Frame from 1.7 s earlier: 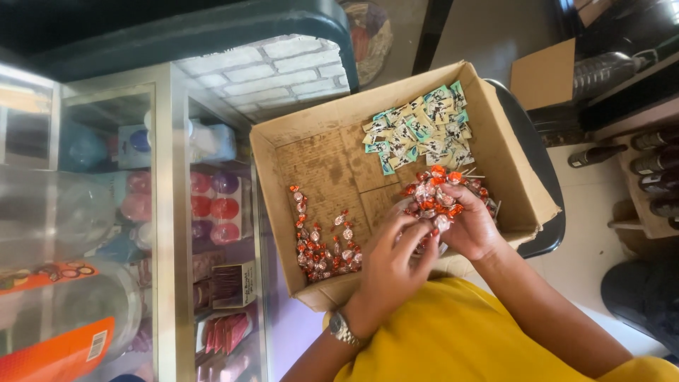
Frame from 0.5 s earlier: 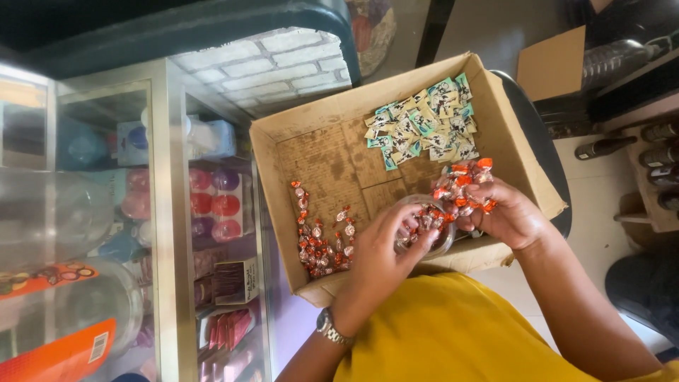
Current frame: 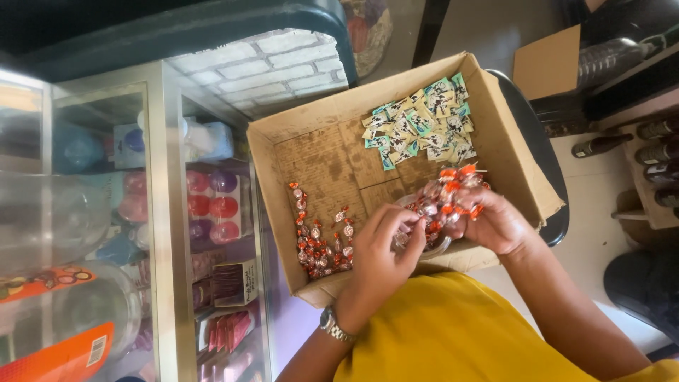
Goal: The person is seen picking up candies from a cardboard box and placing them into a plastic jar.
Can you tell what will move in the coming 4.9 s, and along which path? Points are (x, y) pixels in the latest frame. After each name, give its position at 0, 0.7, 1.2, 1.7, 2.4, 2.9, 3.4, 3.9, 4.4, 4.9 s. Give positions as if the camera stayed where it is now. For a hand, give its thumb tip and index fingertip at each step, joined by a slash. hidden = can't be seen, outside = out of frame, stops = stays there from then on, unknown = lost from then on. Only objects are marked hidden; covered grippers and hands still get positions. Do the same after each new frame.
bunch of orange-wrapped candies: (452, 197) (452, 200) (450, 199) (443, 213) (450, 218) (463, 208) (463, 213) (450, 236) (418, 225) (418, 225)
left hand: (422, 221)/(415, 219) (420, 222)/(415, 218) (427, 228)/(416, 216) (414, 210)/(408, 207) (434, 227)/(437, 214) (437, 227)/(425, 205) (432, 217)/(421, 205) (447, 230)/(445, 215) (407, 215)/(393, 194) (400, 283)/(418, 251)
right hand: (463, 189)/(435, 187) (471, 188)/(437, 186) (464, 197)/(442, 179) (445, 215)/(428, 205) (453, 221)/(432, 216) (466, 189)/(439, 199) (465, 192)/(428, 200) (447, 240)/(440, 272) (505, 147)/(462, 166) (496, 168)/(456, 166)

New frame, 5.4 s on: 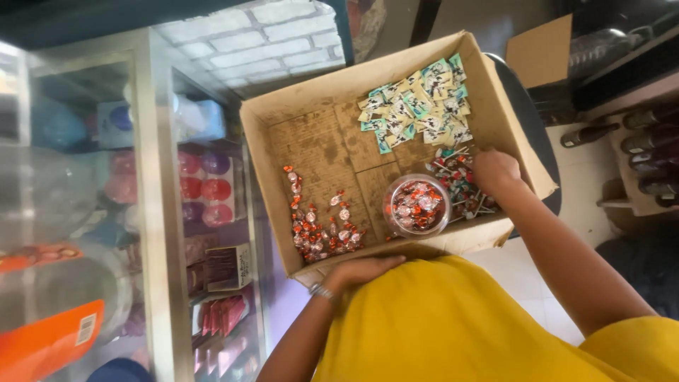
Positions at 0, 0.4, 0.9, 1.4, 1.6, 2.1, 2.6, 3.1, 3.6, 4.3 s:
bunch of orange-wrapped candies: hidden hidden hidden hidden hidden (344, 235) (312, 235) (318, 244) (310, 240) (301, 229)
left hand: (402, 260)/(405, 266) (407, 260)/(414, 262) (412, 244)/(414, 236) (365, 226)/(371, 205) (281, 227)/(283, 209) (258, 261)/(260, 248) (261, 259)/(263, 246) (284, 271)/(288, 261) (279, 265)/(275, 252) (269, 249)/(268, 236)
right hand: (478, 168)/(483, 162) (477, 161)/(480, 157) (457, 163)/(464, 147) (428, 186)/(426, 169) (350, 235)/(349, 212) (338, 224)/(344, 209) (297, 226)/(300, 219) (303, 243)/(307, 249) (301, 242)/(299, 226) (298, 221)/(298, 221)

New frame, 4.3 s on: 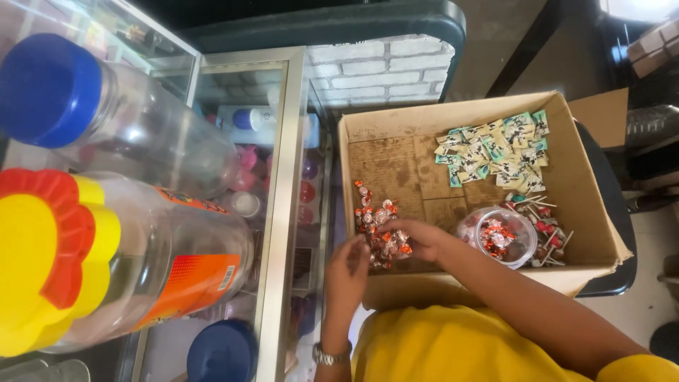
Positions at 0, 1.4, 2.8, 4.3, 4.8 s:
bunch of orange-wrapped candies: (386, 238) (547, 208) (550, 218) (590, 205) (569, 219)
left hand: (367, 248)/(363, 237) (517, 197)/(515, 181) (591, 223)/(570, 199) (556, 228)/(542, 230) (605, 230)/(591, 208)
right hand: (384, 230)/(382, 230) (551, 182)/(535, 186) (551, 192)/(535, 191) (600, 183)/(579, 184) (571, 202)/(553, 205)

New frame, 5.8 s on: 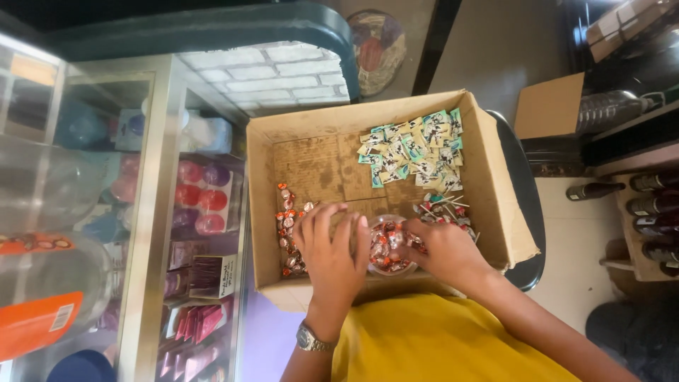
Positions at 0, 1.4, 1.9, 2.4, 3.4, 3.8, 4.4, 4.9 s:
bunch of orange-wrapped candies: (289, 231) (289, 231) (289, 231) (292, 236) (300, 247) (282, 239) (302, 227) (392, 195)
left hand: (362, 222)/(355, 215) (255, 231)/(268, 223) (232, 252)/(250, 248) (250, 266)/(268, 260) (260, 271)/(275, 265) (253, 261)/(264, 256) (277, 240)/(291, 232) (332, 234)/(332, 236)
right hand: (396, 252)/(408, 233) (320, 239)/(320, 231) (275, 192)/(280, 167) (300, 248)/(301, 233) (292, 245)/(293, 244) (282, 222)/(279, 223) (306, 210)/(298, 212) (404, 180)/(386, 179)

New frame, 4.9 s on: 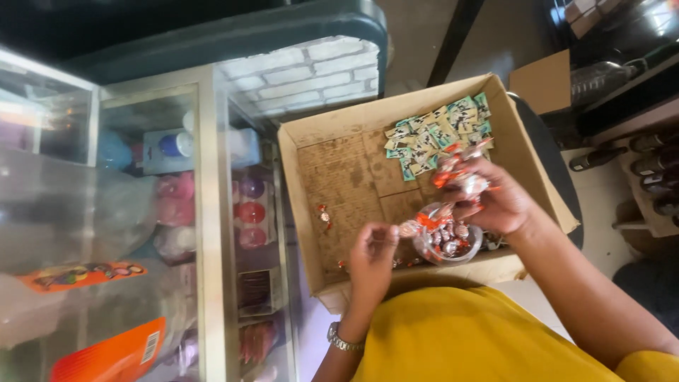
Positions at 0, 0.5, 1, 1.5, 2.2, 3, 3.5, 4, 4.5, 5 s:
bunch of orange-wrapped candies: (458, 180) (493, 177) (499, 170) (468, 202) (492, 193) (487, 206) (481, 204) (504, 196) (484, 215) (486, 212)
left hand: (392, 231)/(391, 233) (467, 230)/(451, 213) (459, 243)/(446, 238) (475, 227)/(474, 202) (477, 221)/(460, 200) (447, 230)/(447, 226) (441, 233)/(435, 228) (440, 238)/(438, 232) (484, 236)/(465, 205) (480, 229)/(469, 207)
right hand: (469, 164)/(447, 167) (495, 166)/(477, 171) (497, 164)/(482, 166) (460, 200)/(454, 206) (482, 198)/(469, 193) (471, 225)/(456, 211) (474, 216)/(462, 199) (487, 212)/(474, 200) (472, 231)/(459, 217) (474, 232)/(467, 225)

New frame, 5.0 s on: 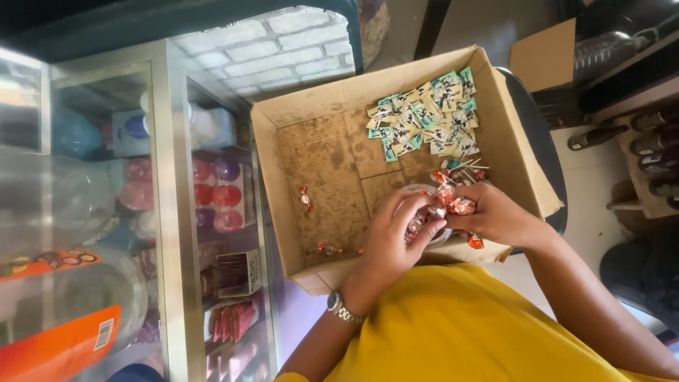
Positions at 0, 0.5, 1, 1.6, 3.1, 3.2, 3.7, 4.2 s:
bunch of orange-wrapped candies: (453, 204) (480, 190) (468, 222) (482, 211) (460, 204) (458, 207) (450, 209) (432, 205)
left hand: (442, 222)/(431, 199) (444, 226)/(423, 208) (452, 223)/(440, 209) (452, 229)/(436, 202) (456, 240)/(446, 214) (450, 235)/(443, 215) (403, 212)/(388, 197) (339, 212)/(329, 201)
right hand: (445, 222)/(439, 216) (465, 206)/(449, 191) (455, 238)/(447, 223) (466, 225)/(441, 210) (443, 208)/(439, 216) (445, 214)/(439, 214) (430, 222)/(434, 198) (414, 217)/(416, 189)

